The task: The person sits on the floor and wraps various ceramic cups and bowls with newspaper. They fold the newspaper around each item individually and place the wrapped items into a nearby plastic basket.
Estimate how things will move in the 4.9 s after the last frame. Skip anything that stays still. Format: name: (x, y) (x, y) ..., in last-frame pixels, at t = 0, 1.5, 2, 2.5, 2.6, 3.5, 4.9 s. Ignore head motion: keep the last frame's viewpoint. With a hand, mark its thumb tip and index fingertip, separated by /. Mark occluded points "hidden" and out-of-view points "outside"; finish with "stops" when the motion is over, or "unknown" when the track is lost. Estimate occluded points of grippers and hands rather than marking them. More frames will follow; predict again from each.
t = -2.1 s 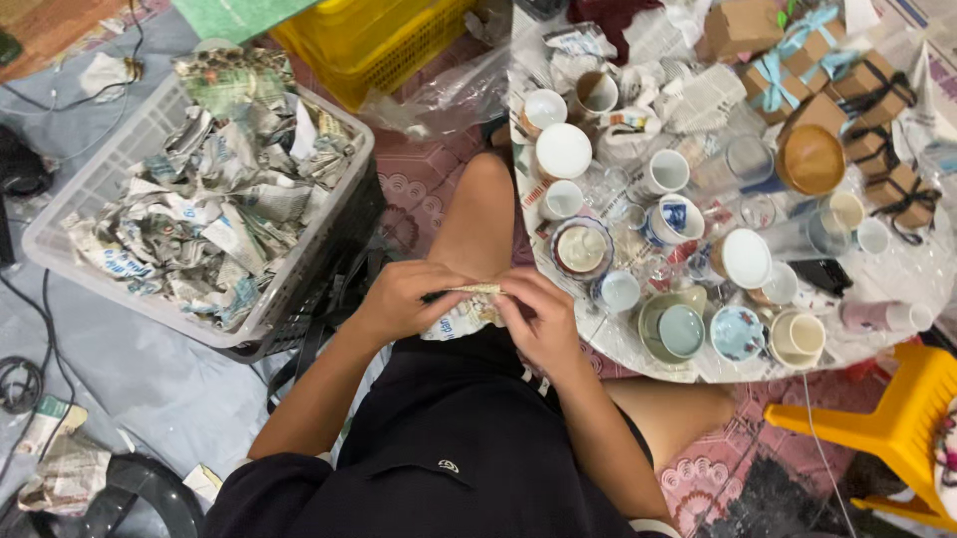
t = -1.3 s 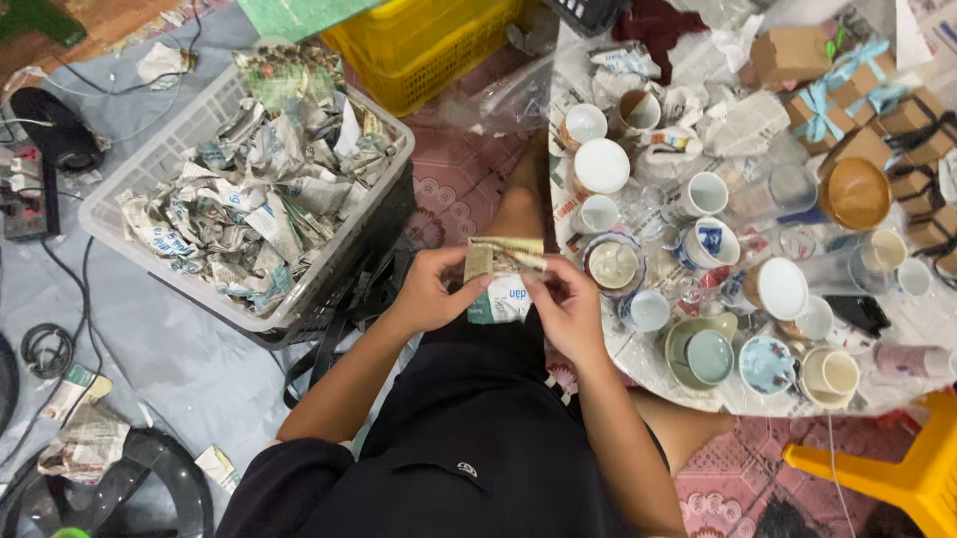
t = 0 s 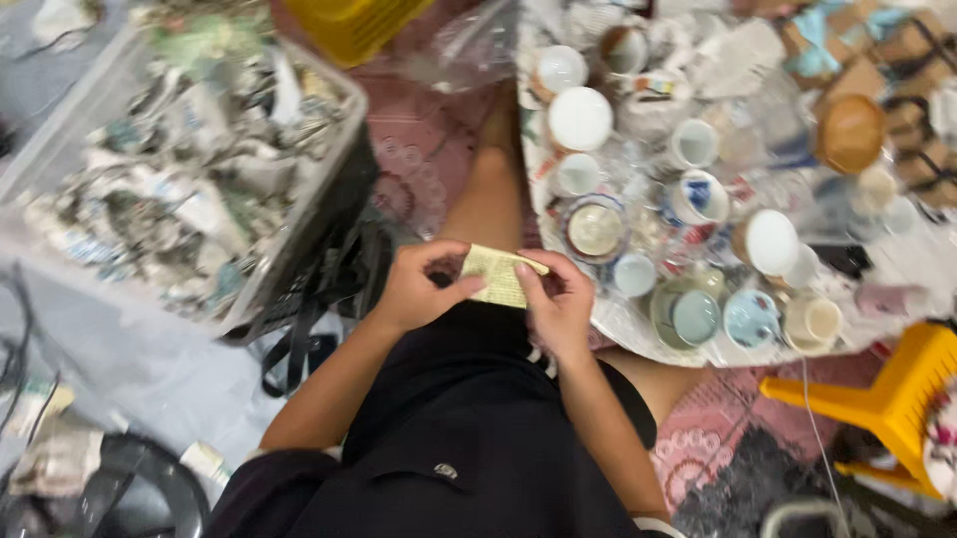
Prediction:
yellowed newspaper piece with teal print: (501, 276) (530, 311) (540, 310) (512, 276) (495, 273) hidden hidden
newspaper sheet with blue lettering and photo: outside outside outside outside outside outside (627, 35)
left hand: (476, 273)/(476, 257) (526, 307)/(530, 289) (524, 297)/(533, 289) (499, 273)/(501, 259) (484, 271)/(486, 257) (294, 188)/(280, 206) (584, 44)/(621, 9)
right hand: (516, 270)/(517, 254) (542, 300)/(548, 283) (570, 299)/(556, 273) (515, 281)/(522, 263) (501, 275)/(508, 260) (402, 327)/(409, 273) (591, 252)/(605, 220)

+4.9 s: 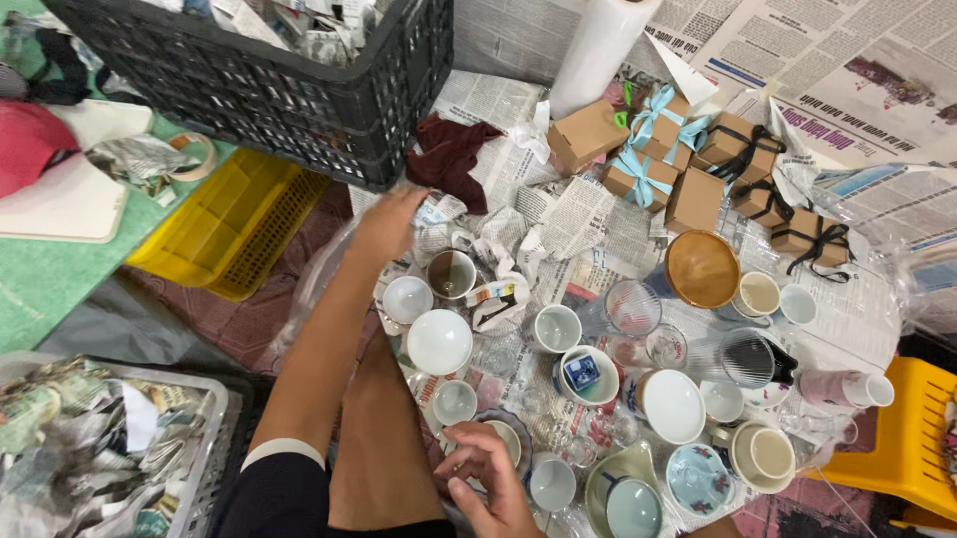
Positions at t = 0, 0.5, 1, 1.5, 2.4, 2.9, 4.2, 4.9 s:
newspaper sheet with blue lettering and photo: (437, 211) (369, 165) outside outside outside outside (475, 509) outside
left hand: (406, 226)/(425, 187) (367, 193)/(369, 183) outside/(472, 511) outside outside outside (388, 328)/(385, 306) outside/(525, 536)
right hand: (454, 483)/(460, 436) (456, 496)/(460, 449) outside/(513, 498) (566, 536)/(548, 511) outside/(531, 510) outside/(509, 515) (551, 498)/(544, 476) (555, 501)/(507, 490)

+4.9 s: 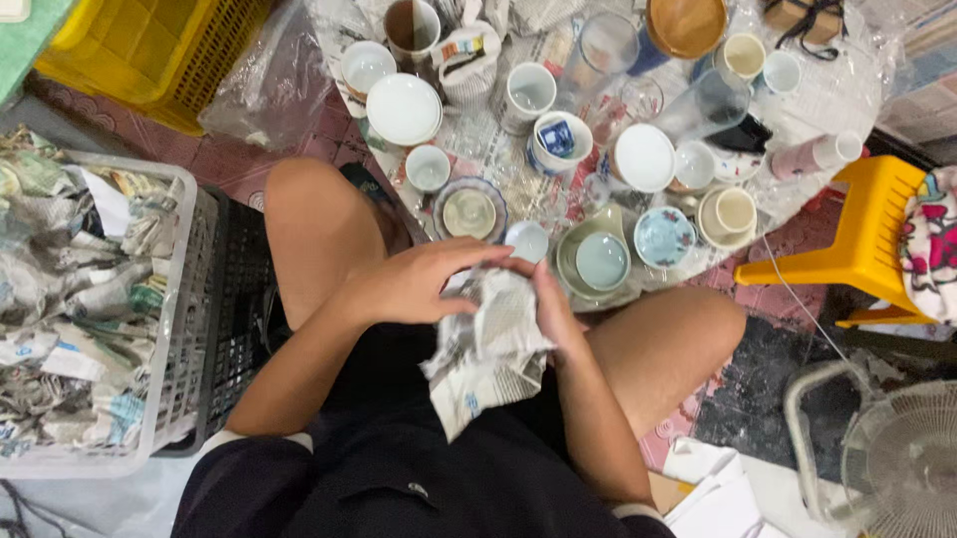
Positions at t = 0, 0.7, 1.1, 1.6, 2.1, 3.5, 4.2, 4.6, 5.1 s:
newspaper sheet with blue lettering and photo: (487, 344) (488, 323) (476, 270) (465, 246) (485, 271) (485, 231) (473, 252) (496, 264) (493, 295)
left hand: (474, 311)/(515, 249) (470, 256)/(483, 239) (456, 243)/(450, 240) (446, 217)/(460, 216) (451, 223)/(458, 216) (482, 257)/(494, 256) (463, 235)/(472, 228) (491, 268)/(494, 247) (484, 276)/(478, 274)
right hand: (544, 261)/(501, 264) (595, 266)/(522, 234) (495, 312)/(551, 229) (483, 290)/(540, 241) (546, 255)/(532, 254) (487, 294)/(497, 253) (497, 281)/(494, 269) (521, 262)/(527, 255) (539, 276)/(526, 275)

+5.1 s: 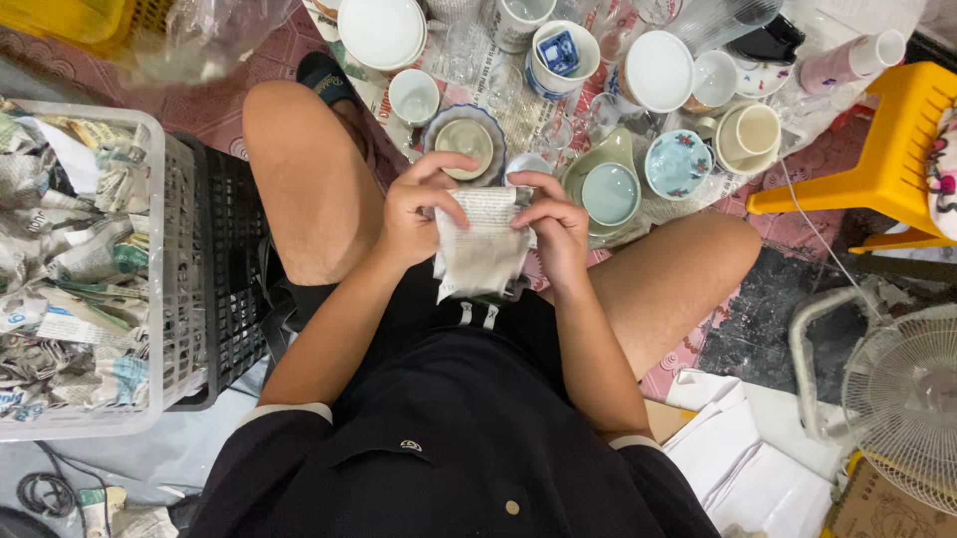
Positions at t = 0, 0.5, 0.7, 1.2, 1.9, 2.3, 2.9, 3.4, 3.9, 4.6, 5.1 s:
newspaper sheet with blue lettering and photo: (483, 242) (481, 231) (494, 204) (492, 178) (491, 221) (491, 210) (499, 216) (490, 204) (487, 218) (485, 222) (487, 227)
left hand: (472, 222)/(465, 220) (466, 203)/(458, 161) (472, 204)/(478, 176) (477, 199)/(480, 179) (474, 215)/(479, 203) (471, 209)/(480, 207) (477, 204)/(474, 195) (481, 199)/(475, 171) (494, 245)/(498, 189) (466, 230)/(485, 182) (486, 231)/(480, 206)
right hand: (533, 219)/(518, 219) (501, 225)/(505, 212) (509, 210)/(517, 186) (512, 211)/(512, 191) (516, 218)/(515, 196) (508, 205)/(516, 170) (507, 209)/(515, 187) (511, 213)/(511, 206) (503, 232)/(502, 216) (470, 238)/(473, 222) (497, 225)/(502, 214)

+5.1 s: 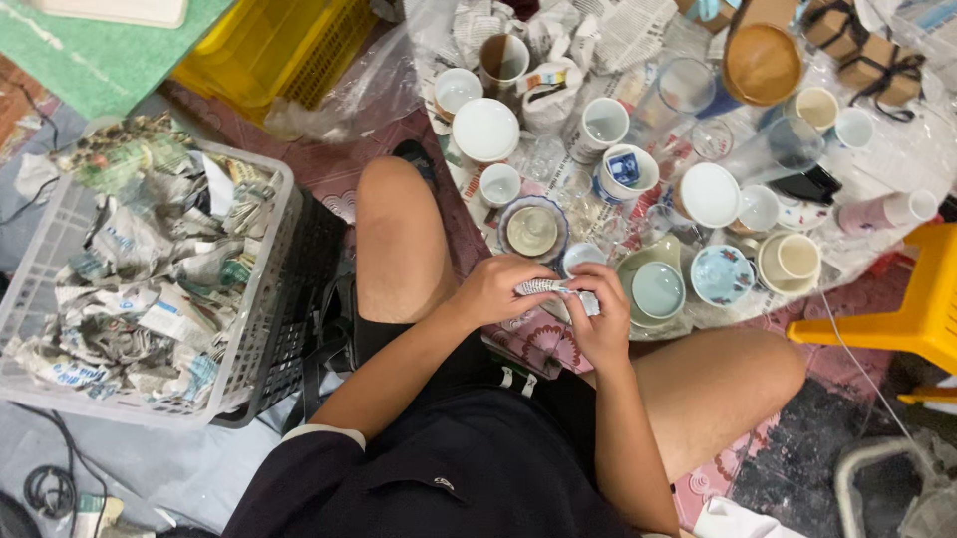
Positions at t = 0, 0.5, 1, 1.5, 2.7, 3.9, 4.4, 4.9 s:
newspaper sheet with blue lettering and photo: (556, 293) (556, 279) (568, 285) (428, 281) hidden hidden hidden hidden
crumpled newspaper sheet with blue headline: (481, 24) (481, 24) (481, 24) (481, 24) (481, 24) (496, 44) (469, 46) (570, 252)
left hand: (554, 296)/(554, 273) (553, 270)/(559, 258) (547, 282)/(553, 269) (409, 274)/(406, 262) (239, 271)/(241, 269) (486, 64)/(508, 8) (478, 66)/(470, 18) (552, 253)/(567, 234)
right hand: (564, 292)/(572, 284) (574, 286)/(583, 268) (587, 284)/(588, 274) (451, 274)/(444, 255) (327, 358)/(302, 341) (481, 266)/(486, 229) (509, 294)/(516, 260) (575, 297)/(625, 245)

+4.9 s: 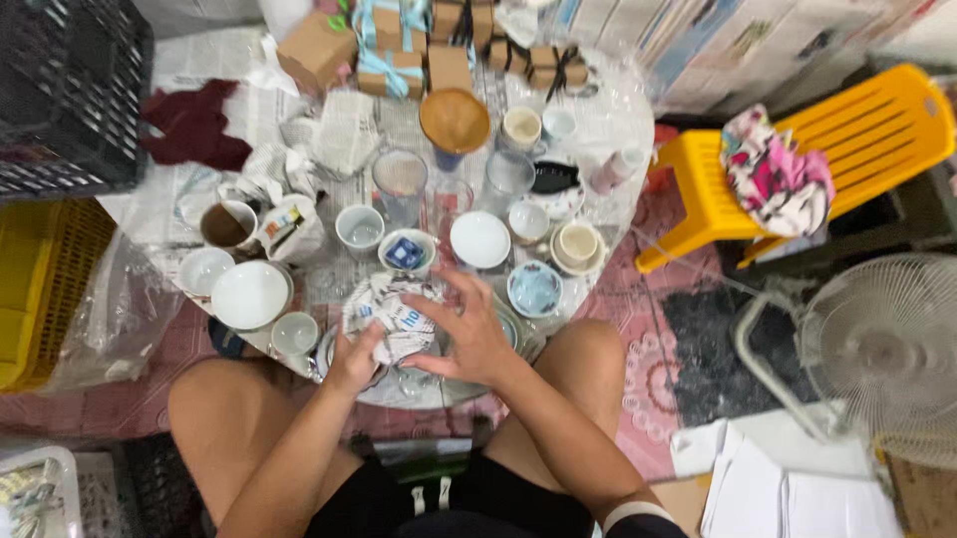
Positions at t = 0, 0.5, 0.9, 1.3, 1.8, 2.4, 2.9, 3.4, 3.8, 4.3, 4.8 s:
crumpled newspaper sheet with blue headline: (390, 315) (406, 313) (385, 308) (417, 327) (431, 332) (429, 311) (438, 310) (415, 284) (447, 317) (450, 326) (447, 336)
small white ceramic saucer: hidden hidden hidden hidden hidden hidden hidden (460, 309) (541, 233) (554, 194) (535, 202)
left hand: (378, 325)/(386, 294) (368, 308)/(396, 291) (327, 297)/(373, 281) (398, 323)/(395, 278) (372, 315)/(408, 305) (401, 313)/(410, 284) (412, 302)/(417, 283) (370, 282)/(380, 283) (384, 302)/(392, 307) (380, 307)/(387, 316) (381, 308)/(388, 318)
right hand: (404, 364)/(407, 298) (414, 358)/(426, 340) (451, 328)/(465, 316) (425, 364)/(420, 316) (493, 283)/(498, 279) (461, 307)/(468, 292) (474, 311)/(476, 306) (490, 304)/(493, 301) (577, 237)/(578, 239) (580, 182)/(584, 182) (559, 183)/(564, 185)

